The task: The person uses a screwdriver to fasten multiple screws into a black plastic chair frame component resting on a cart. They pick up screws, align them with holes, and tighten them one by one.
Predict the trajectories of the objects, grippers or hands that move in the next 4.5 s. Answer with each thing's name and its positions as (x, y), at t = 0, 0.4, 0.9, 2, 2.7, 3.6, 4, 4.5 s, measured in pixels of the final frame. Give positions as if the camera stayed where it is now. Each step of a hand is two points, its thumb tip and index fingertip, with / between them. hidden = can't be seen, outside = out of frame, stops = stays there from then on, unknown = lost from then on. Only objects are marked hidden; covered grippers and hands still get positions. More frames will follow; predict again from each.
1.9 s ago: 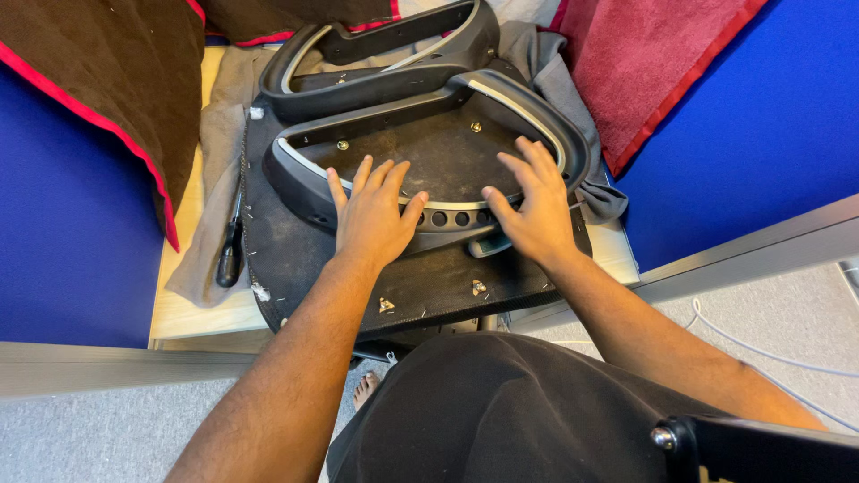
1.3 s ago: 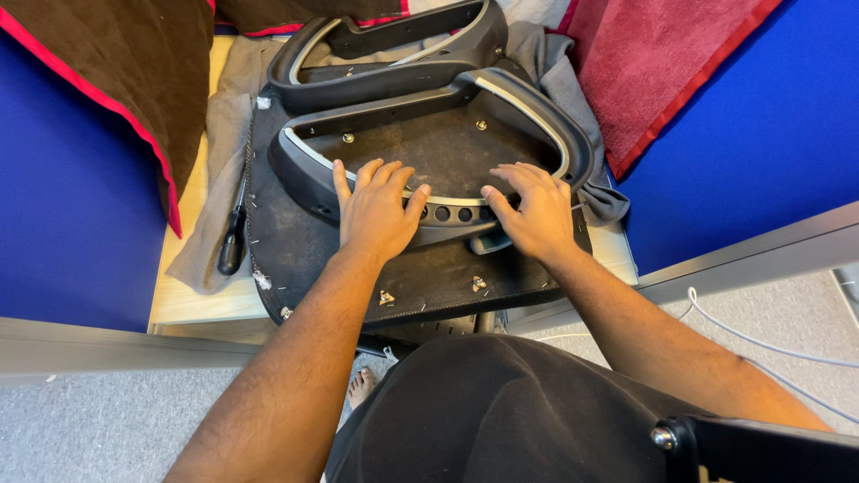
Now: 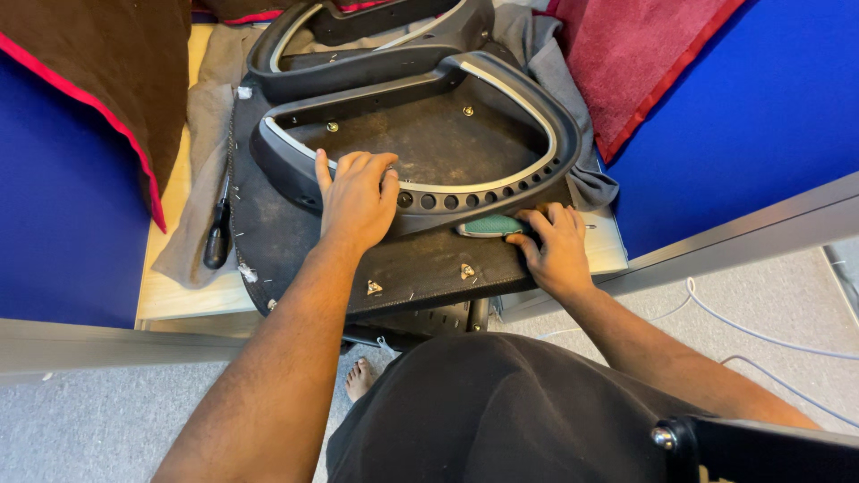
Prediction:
black plastic chair armrest frame: (417, 201) (413, 200) (406, 198) (451, 190) (424, 158) (390, 125) (388, 133) (357, 139)
teal-handled screwdriver: (502, 227) (516, 231) (550, 190) (598, 175) (609, 107) (559, 147) stops
left hand: (393, 174)/(393, 161) (381, 181)/(381, 171) (393, 176)/(390, 177) (448, 168)/(426, 175) (410, 161)/(399, 154) (363, 148)/(358, 138) (374, 189)/(374, 151) (354, 270)/(367, 271)
right hand: (510, 239)/(521, 216) (519, 243)/(527, 222) (530, 203)/(537, 195) (550, 174)/(560, 178) (555, 113)/(578, 118) (534, 147)/(536, 164) (528, 150)/(536, 153) (528, 154)/(535, 148)

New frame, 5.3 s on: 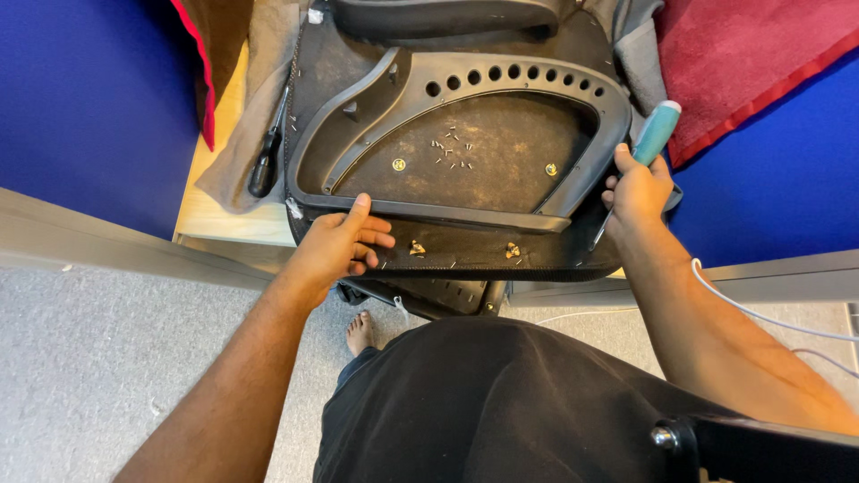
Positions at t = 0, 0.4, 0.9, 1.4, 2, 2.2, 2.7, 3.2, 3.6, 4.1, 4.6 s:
black plastic chair armrest frame: (443, 86) (451, 85) (451, 85) (451, 85) (451, 85) (451, 85) (451, 85) (451, 85) (451, 85) (409, 116) (430, 78)
teal-handled screwdriver: (651, 141) (643, 123) (549, 140) (533, 124) (510, 119) (510, 118) (508, 119) (507, 122) (502, 118) (432, 94) (409, 110)
small metal screw: hidden hidden (448, 145) hidden hidden hidden hidden hidden hidden (348, 177) (348, 177)
left hand: (365, 195)/(386, 230) (422, 155)/(423, 148) (443, 149)/(439, 137) (400, 134)/(400, 135) (324, 173)/(324, 169) (319, 174)/(323, 165) (322, 178)/(329, 166) (320, 178)/(327, 164) (330, 181)/(327, 171) (335, 163)/(321, 165) (326, 149)/(343, 165)
right hand: (622, 144)/(628, 150) (624, 132)/(618, 143) (539, 168)/(536, 151) (521, 153)/(520, 135) (499, 148)/(496, 129) (499, 148)/(497, 129) (498, 150)/(496, 127) (497, 152)/(496, 129) (496, 147)/(491, 125) (403, 125)/(453, 47) (385, 135)/(424, 70)

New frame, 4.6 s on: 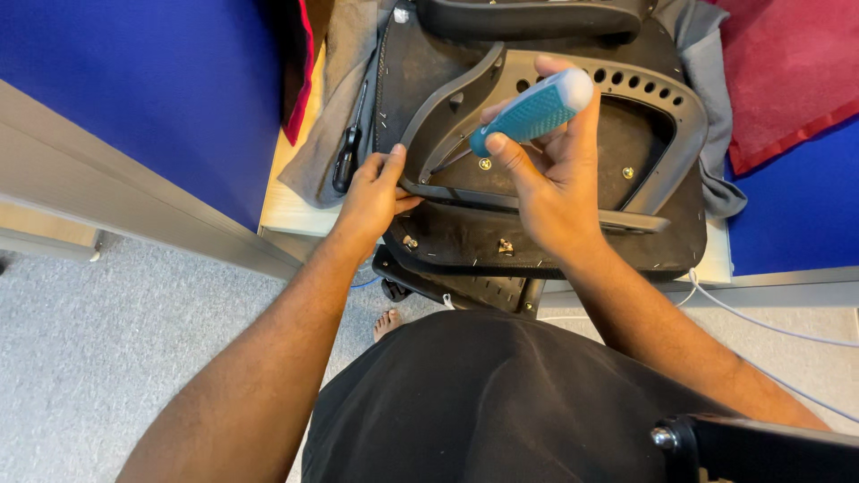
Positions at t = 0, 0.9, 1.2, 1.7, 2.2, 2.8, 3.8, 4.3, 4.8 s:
black plastic chair armrest frame: (510, 86) (522, 83) (524, 85) (576, 78) (577, 79) (597, 83) (560, 87) stops
teal-handled screwdriver: (521, 119) (515, 140) (516, 140) (487, 124) (470, 113) (477, 119) (450, 123) (449, 123) (459, 123)
left hand: (399, 151)/(409, 168) (415, 152)/(423, 170) stops
right hand: (491, 143)/(543, 79) (485, 163)/(530, 103) (487, 163)/(530, 103) (486, 147)/(529, 66) (446, 129)/(463, 56) (464, 118)/(482, 73) (437, 123)/(434, 77) (439, 125)/(440, 78) (472, 127)/(469, 69)

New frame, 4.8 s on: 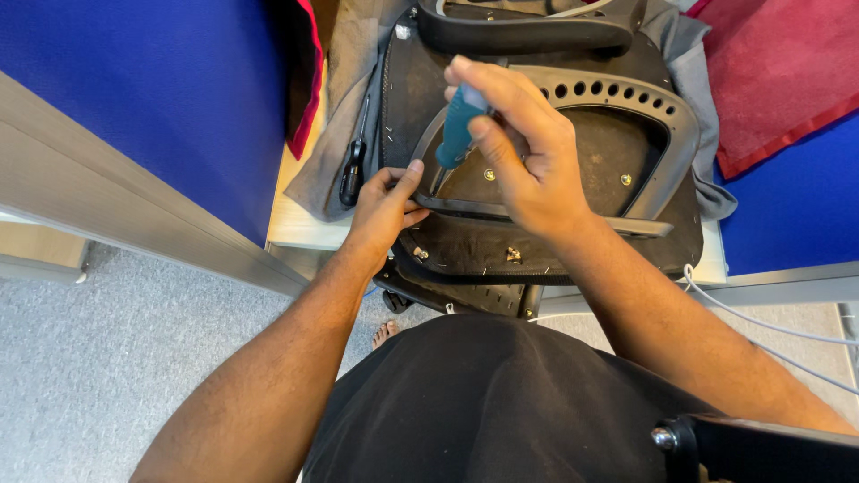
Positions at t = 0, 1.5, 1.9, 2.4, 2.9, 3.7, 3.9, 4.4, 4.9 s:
black plastic chair armrest frame: (552, 91) (535, 99) (536, 97) (539, 97) (554, 94) (537, 95) stops
teal-handled screwdriver: (459, 130) (421, 154) (426, 149) (442, 147) (451, 136) (450, 140) (456, 135) stops
right hand: (471, 134)/(467, 79) (420, 169)/(406, 129) (429, 168)/(408, 125) (417, 160)/(413, 112) (425, 151)/(437, 100) (437, 156)/(440, 106) (428, 147)/(440, 89) (426, 151)/(434, 94) (435, 150)/(446, 82)

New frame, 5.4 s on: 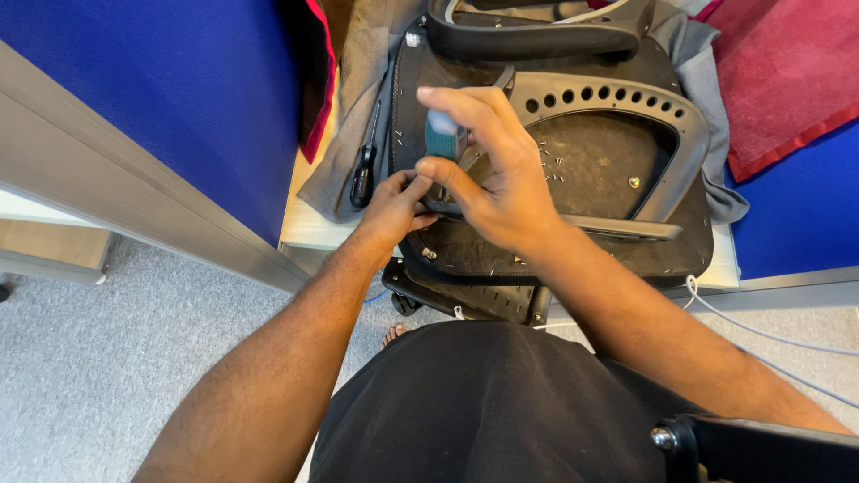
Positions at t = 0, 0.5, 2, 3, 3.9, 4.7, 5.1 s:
black plastic chair armrest frame: (540, 103) (542, 103) (517, 107) (517, 107) (517, 107) (517, 107) (498, 102)
teal-handled screwdriver: (442, 141) (437, 152) (705, 137) (641, 103) (624, 111) (606, 106) (536, 110)
small metal screw: hidden hidden (521, 168) (494, 158) (482, 151) (474, 148) (447, 167)
left hand: (426, 173)/(433, 178) (424, 171)/(433, 179) (515, 177)/(515, 168) (488, 161)/(492, 156) (478, 152)/(483, 148) (463, 151)/(460, 130) (418, 173)/(386, 148)
right hand: (420, 165)/(425, 96) (419, 180)/(415, 113) (710, 131)/(821, 87) (660, 95)/(752, 42) (631, 98)/(720, 72) (613, 94)/(695, 63) (518, 116)/(592, 66)

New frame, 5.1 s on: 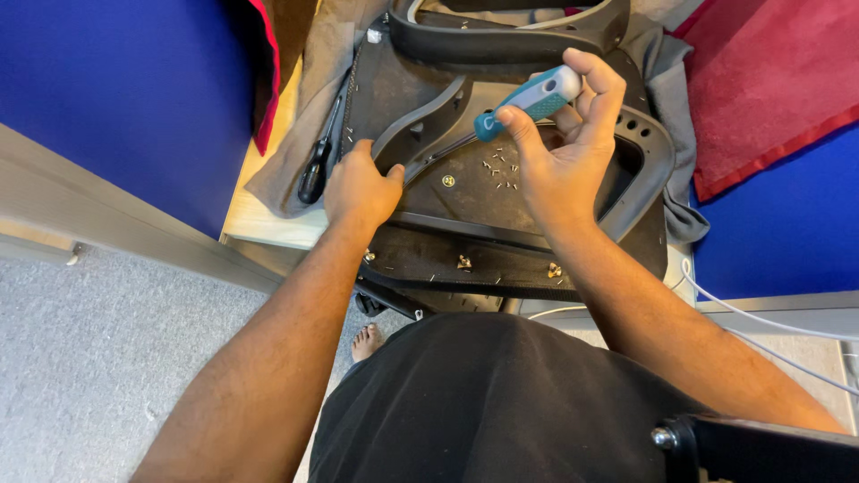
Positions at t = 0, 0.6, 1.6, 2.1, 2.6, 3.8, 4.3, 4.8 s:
black plastic chair armrest frame: (483, 102) (497, 97) (468, 117) (454, 120) (453, 128) stops
teal-handled screwdriver: (517, 109) (525, 94) (502, 92) (477, 94) (482, 93) (487, 104) (479, 107) (474, 107)
small metal screw: (427, 162) (443, 157) stops
left hand: (400, 169)/(369, 142) (422, 159)/(405, 148) (424, 156)/(411, 148) (424, 156)/(410, 148) (437, 115)/(445, 159) (439, 122)/(443, 165) stops
right hand: (499, 114)/(572, 67) (502, 101)/(575, 47) (482, 100)/(537, 31) (480, 104)/(498, 40) (487, 96)/(507, 34) (474, 99)/(488, 43) (478, 104)/(490, 53) (464, 104)/(473, 47)

